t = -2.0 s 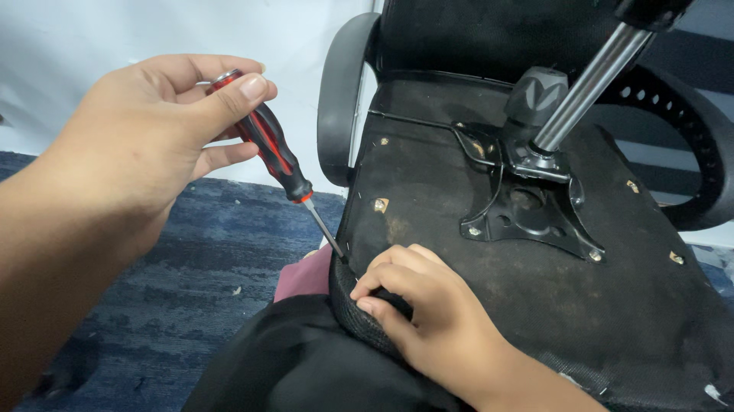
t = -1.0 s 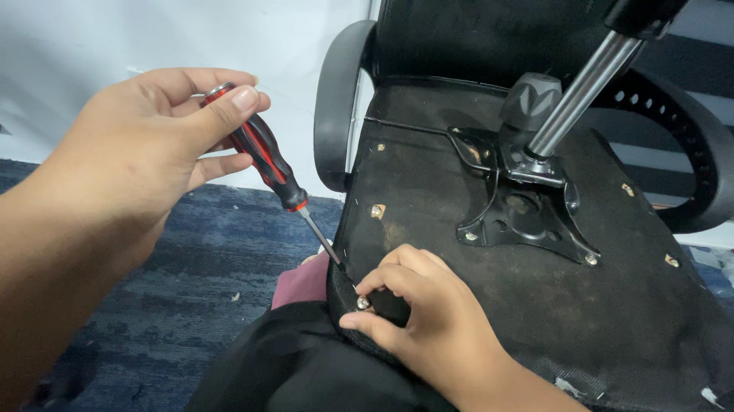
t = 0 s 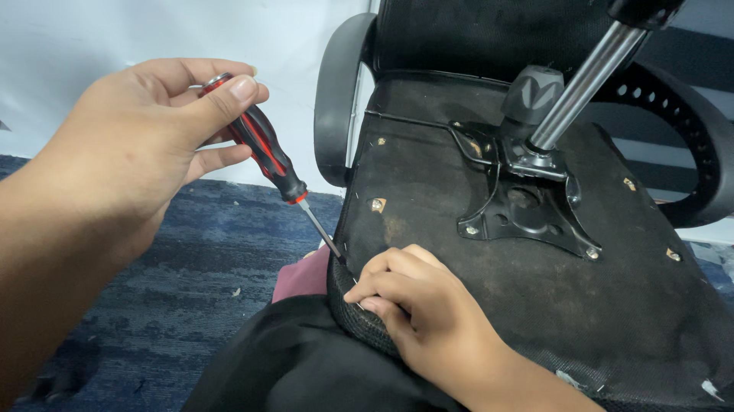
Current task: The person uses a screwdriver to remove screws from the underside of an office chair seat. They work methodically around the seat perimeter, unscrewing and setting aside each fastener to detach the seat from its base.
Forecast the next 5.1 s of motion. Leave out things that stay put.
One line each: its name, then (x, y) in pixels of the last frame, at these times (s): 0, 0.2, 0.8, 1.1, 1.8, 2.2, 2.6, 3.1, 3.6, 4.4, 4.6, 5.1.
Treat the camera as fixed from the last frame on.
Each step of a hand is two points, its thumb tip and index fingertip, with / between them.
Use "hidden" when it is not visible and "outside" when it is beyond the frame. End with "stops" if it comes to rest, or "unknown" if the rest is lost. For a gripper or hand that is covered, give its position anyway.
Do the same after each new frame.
right hand: (364, 305)/(352, 294) (353, 322)/(364, 285) (349, 325)/(358, 281) (363, 306)/(352, 297) (375, 310)/(349, 300) (359, 310)/(353, 288) (353, 319)/(354, 277) (382, 318)/(346, 300) (369, 307)/(351, 295) (368, 312)/(348, 295) (355, 322)/(356, 286) (363, 322)/(354, 298)

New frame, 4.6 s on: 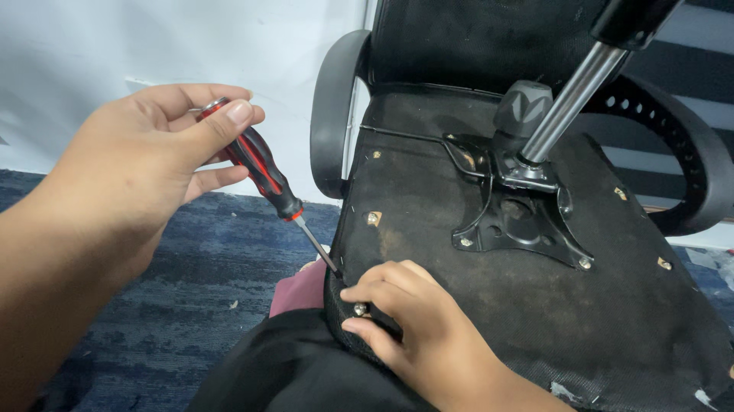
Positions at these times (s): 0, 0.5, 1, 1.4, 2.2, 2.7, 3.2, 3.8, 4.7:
left hand: (245, 107)/(248, 109) (243, 109)/(245, 109) (243, 112)/(245, 113) (244, 110)/(246, 111) (238, 114)/(239, 117) (233, 116)/(240, 116) (242, 112)/(248, 113) (242, 112)/(246, 112) (249, 111)/(252, 108)
right hand: (352, 333)/(354, 298) (361, 333)/(351, 309) (387, 329)/(344, 320) (362, 324)/(352, 310) (377, 332)/(348, 319) (360, 328)/(349, 318) (358, 325)/(352, 309) (371, 324)/(352, 317) (371, 323)/(355, 318)

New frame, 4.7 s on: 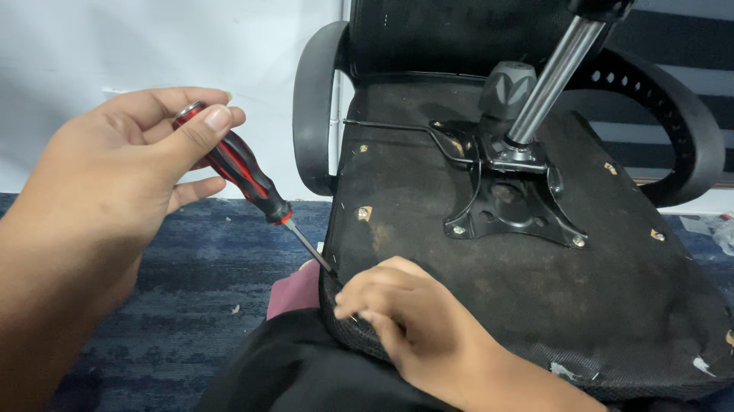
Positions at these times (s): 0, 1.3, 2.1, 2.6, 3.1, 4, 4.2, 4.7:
left hand: (215, 113)/(222, 110) (212, 115)/(217, 110) (212, 114)/(217, 110) (214, 119)/(219, 111) (215, 120)/(224, 116) (209, 121)/(218, 115) (205, 121)/(217, 115) (202, 120)/(212, 114)
right hand: (364, 317)/(347, 314) (349, 321)/(347, 298) (357, 311)/(343, 307) (351, 317)/(334, 303) (346, 327)/(336, 294) (347, 321)/(346, 303) (345, 328)/(334, 308) (351, 317)/(335, 308)

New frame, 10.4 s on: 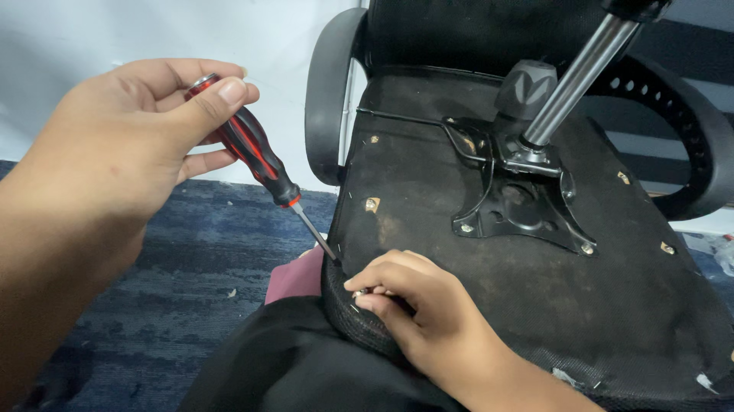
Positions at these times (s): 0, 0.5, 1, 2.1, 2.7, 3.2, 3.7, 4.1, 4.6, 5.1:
left hand: (238, 90)/(244, 87) (237, 91)/(243, 91) (236, 90)/(242, 90) (221, 85)/(226, 83) (223, 89)/(225, 91) (207, 87)/(205, 96) (219, 87)/(224, 91) stops
right hand: (359, 302)/(354, 290) (355, 308)/(361, 288) (352, 311)/(358, 291) (361, 302)/(345, 291) (363, 295)/(356, 288) (352, 304)/(357, 286) (357, 296)/(349, 289) (350, 306)/(355, 289) (348, 305)/(361, 293) (344, 312)/(345, 290)

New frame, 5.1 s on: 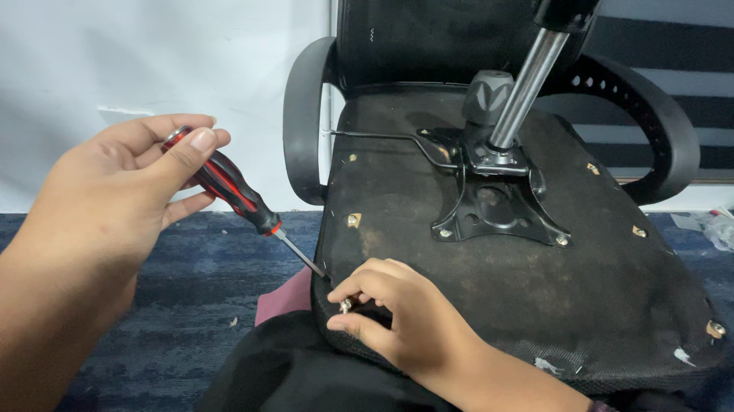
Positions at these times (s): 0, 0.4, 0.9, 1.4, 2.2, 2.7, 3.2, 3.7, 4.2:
silver screw: (345, 304) (346, 304) (346, 303) (349, 306) (348, 310) (351, 311) (410, 238) (453, 233) (488, 228)
left hand: (200, 136)/(208, 135) (202, 138)/(209, 135) (206, 138)/(211, 135) (206, 134)/(216, 132) (188, 137)/(193, 140) (186, 139)/(193, 148) (188, 135)/(193, 141) (186, 134)/(189, 140) (195, 134)/(193, 136)
right hand: (335, 325)/(335, 304) (344, 315)/(329, 298) (351, 306)/(342, 301) (337, 323)/(340, 302) (339, 328)/(350, 309) (345, 326)/(348, 314) (398, 245)/(402, 230) (484, 225)/(495, 211) (494, 213)/(498, 210)

